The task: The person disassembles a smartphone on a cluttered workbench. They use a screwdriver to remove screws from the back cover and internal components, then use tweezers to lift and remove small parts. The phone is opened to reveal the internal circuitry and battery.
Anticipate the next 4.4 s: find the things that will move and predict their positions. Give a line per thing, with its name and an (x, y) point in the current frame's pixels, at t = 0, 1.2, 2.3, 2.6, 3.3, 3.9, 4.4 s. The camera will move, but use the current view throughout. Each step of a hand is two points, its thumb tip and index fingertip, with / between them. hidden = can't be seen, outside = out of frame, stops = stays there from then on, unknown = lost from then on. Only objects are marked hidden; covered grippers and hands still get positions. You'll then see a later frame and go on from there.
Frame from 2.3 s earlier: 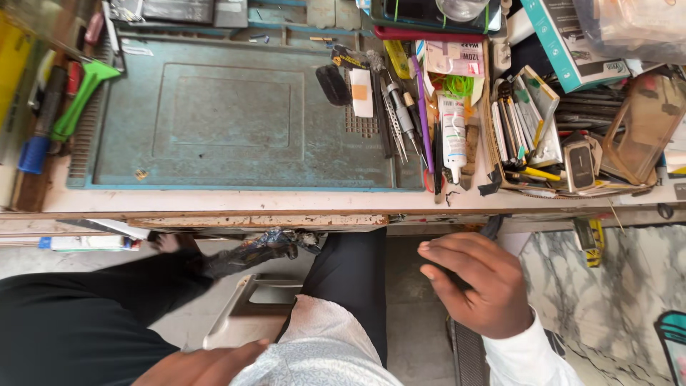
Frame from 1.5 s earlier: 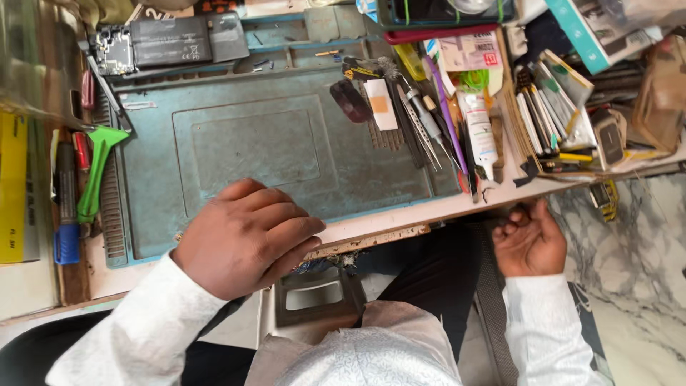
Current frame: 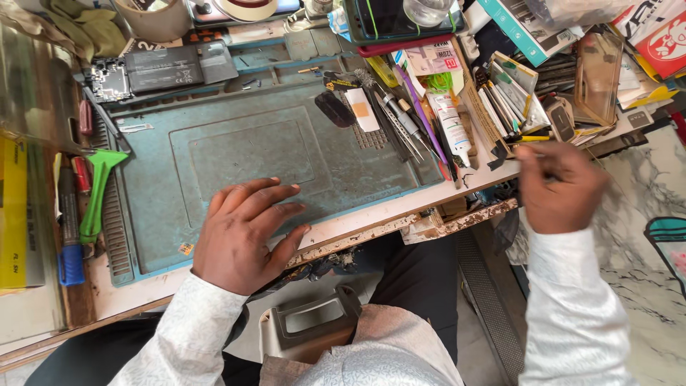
small black oblong block: (334, 108) (344, 108) (470, 83) (484, 117) hidden hidden hidden
left hand: (300, 231)/(299, 209) (303, 232)/(296, 212) (304, 230)/(300, 209) (304, 230)/(299, 206) (308, 225)/(302, 203) (296, 223)/(281, 182) (294, 222)/(283, 190)
right hand: (521, 151)/(527, 152) (345, 119)/(336, 80) (463, 77)/(465, 66) (471, 122)/(477, 98) (392, 100)/(412, 97) (231, 80)/(231, 73) (194, 97)/(181, 56)

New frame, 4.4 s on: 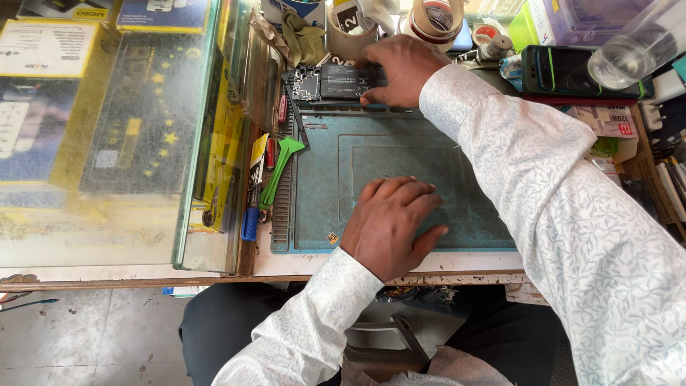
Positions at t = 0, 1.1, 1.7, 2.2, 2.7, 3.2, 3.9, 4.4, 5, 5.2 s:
worn wooden drawer: (531, 296) (531, 296) (531, 296) (531, 296) outside outside outside stops
black phone battery: (349, 83) (355, 49) (345, 78) stops
smartphone body: hidden hidden hidden hidden hidden hidden (629, 275) (639, 268) outside (638, 293)
phone back cover, blue outside and dark inside: hidden hidden hidden hidden hidden hidden (630, 275) (640, 269) outside (640, 291)
left hand: (440, 234)/(437, 203) (439, 237)/(433, 210) (439, 236)/(434, 208) (442, 237)/(439, 210) (441, 236)/(446, 208) (445, 231)/(449, 205) (435, 233)/(435, 202) (433, 234)/(434, 204) (453, 239)/(455, 214) (515, 312)/(506, 241)
right hand: (363, 102)/(364, 65) (370, 72)/(377, 49) (362, 98)/(367, 73) (620, 101)/(627, 88) (592, 298)/(611, 295) (559, 291)/(583, 292) (608, 287)/(647, 262) (615, 285)/(650, 256) outside outside/(631, 296)

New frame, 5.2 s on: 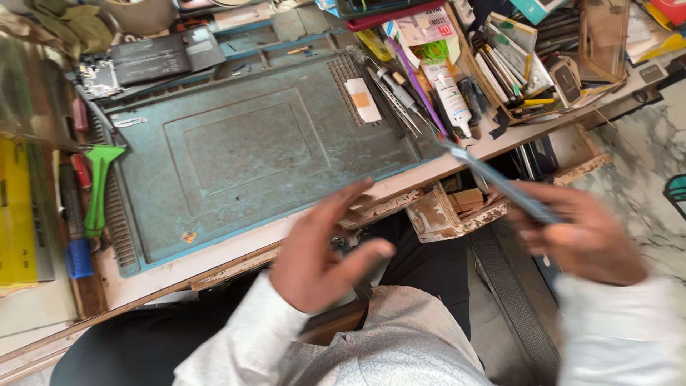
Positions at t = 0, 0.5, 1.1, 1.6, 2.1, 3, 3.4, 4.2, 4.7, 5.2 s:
worn wooden drawer: (512, 202) (512, 202) (536, 196) (529, 173) (505, 169) (498, 172) stops
smartphone body: (506, 188) (289, 200) (231, 161) (276, 151) (290, 155) (284, 169) (274, 154) (267, 129) (253, 121) (205, 102)
phone back cover, blue outside and dark inside: (506, 186) (290, 193) hidden hidden hidden hidden (267, 186) (267, 186) (259, 184) (301, 176)
left hand: (385, 253)/(359, 186) (312, 218)/(291, 169) (248, 180)/(217, 134) (286, 188)/(247, 119) (289, 199)/(269, 122) (272, 207)/(272, 138) (265, 180)/(260, 127) (234, 130)/(234, 119) (222, 116)/(217, 111) (152, 97)/(167, 97)
right hand: (550, 233)/(508, 191) (359, 248)/(330, 192) (484, 237)/(507, 204) (475, 211)/(494, 173) (477, 190)/(483, 173) (314, 198)/(293, 123) (307, 165)/(298, 123) (309, 94)/(333, 128) (321, 154)/(314, 91) (370, 141)/(364, 104)

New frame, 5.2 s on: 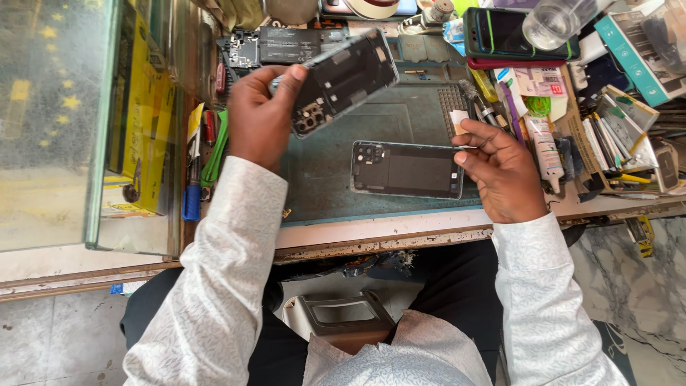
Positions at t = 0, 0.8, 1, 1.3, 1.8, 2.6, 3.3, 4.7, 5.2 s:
smartphone body: (338, 84) (310, 78) (317, 89) (300, 71) (324, 100) (381, 172) (386, 174) (390, 171) (390, 177)
phone back cover, blue outside and dark inside: (407, 170) (403, 110) (379, 115) stops
grey precision screwdriver: (499, 131) (499, 131) (499, 131) (499, 131) (499, 131) (499, 131) (499, 131) (487, 156) (488, 157)
left hand: (300, 67)/(306, 70) (246, 68)/(265, 77) (258, 75)/(275, 81) (238, 65)/(258, 75) (265, 79)/(285, 87) (342, 183)/(339, 137) (351, 207)/(342, 144) (343, 212)/(338, 141) (335, 213)/(331, 157)
right hand: (460, 159)/(464, 124) (462, 97)/(465, 72) (446, 98)/(447, 73) (439, 101)/(439, 77) (417, 102)/(416, 85) (408, 186)/(410, 144) (413, 175)/(418, 154) (478, 165)/(530, 119) (479, 161)/(533, 118)

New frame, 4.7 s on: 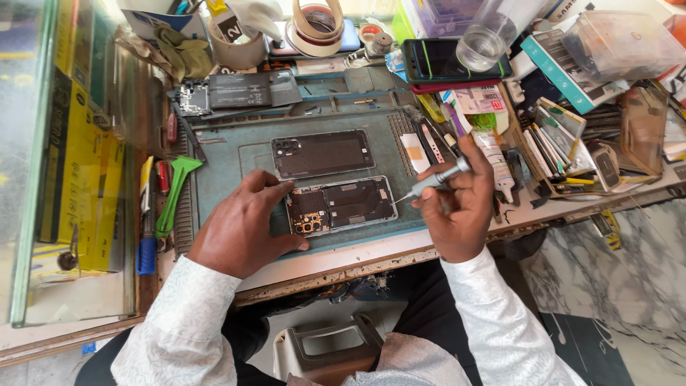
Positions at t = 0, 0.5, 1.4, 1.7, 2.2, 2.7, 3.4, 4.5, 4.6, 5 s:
smartphone body: (341, 206) (348, 210) (356, 211) stops
grey precision screwdriver: (435, 180) (435, 181) (450, 190) (448, 196) (445, 204) (446, 205) (443, 204) (441, 203) (439, 208) (431, 204)
left hand: (303, 249)/(293, 180) (296, 250)/(288, 196) (321, 255)/(303, 186) (321, 252)/(305, 185) (323, 254)/(307, 186) (323, 255)/(307, 186) (251, 198)/(256, 203) (314, 221)/(312, 223) (288, 221)/(290, 227) (240, 176)/(268, 203)
right hand: (425, 190)/(466, 144) (426, 187)/(470, 142) (436, 200)/(477, 157) (434, 207)/(467, 164) (432, 214)/(460, 172) (427, 213)/(450, 178) (426, 212)/(445, 182) (429, 206)/(436, 175) (427, 209)/(429, 171) (420, 210)/(428, 168)

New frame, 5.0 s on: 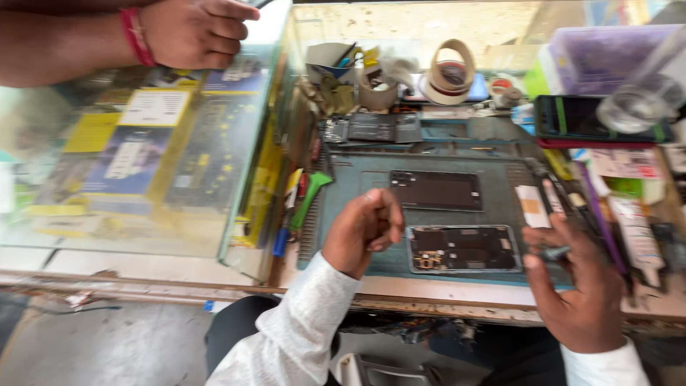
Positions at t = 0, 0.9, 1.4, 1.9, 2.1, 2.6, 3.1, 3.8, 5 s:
grey precision screwdriver: (553, 254) (564, 255) (565, 248) (563, 250) (567, 249) (567, 248) (563, 249) (573, 249) (562, 240)
left hand: (371, 194)/(390, 220) (458, 221)/(445, 226) (461, 254)/(448, 239) (461, 259)/(452, 241) (457, 260)/(445, 242) (456, 260)/(449, 237) (452, 274)/(457, 224) (452, 264)/(458, 225) (448, 248)/(445, 214)
right hand: (537, 259)/(554, 216) (542, 261)/(556, 218) (557, 258)/(565, 215) (563, 259)/(566, 214) (560, 260)/(564, 218) (562, 260)/(560, 219) (561, 258)/(554, 218) (542, 252)/(565, 213) (547, 254)/(573, 201)

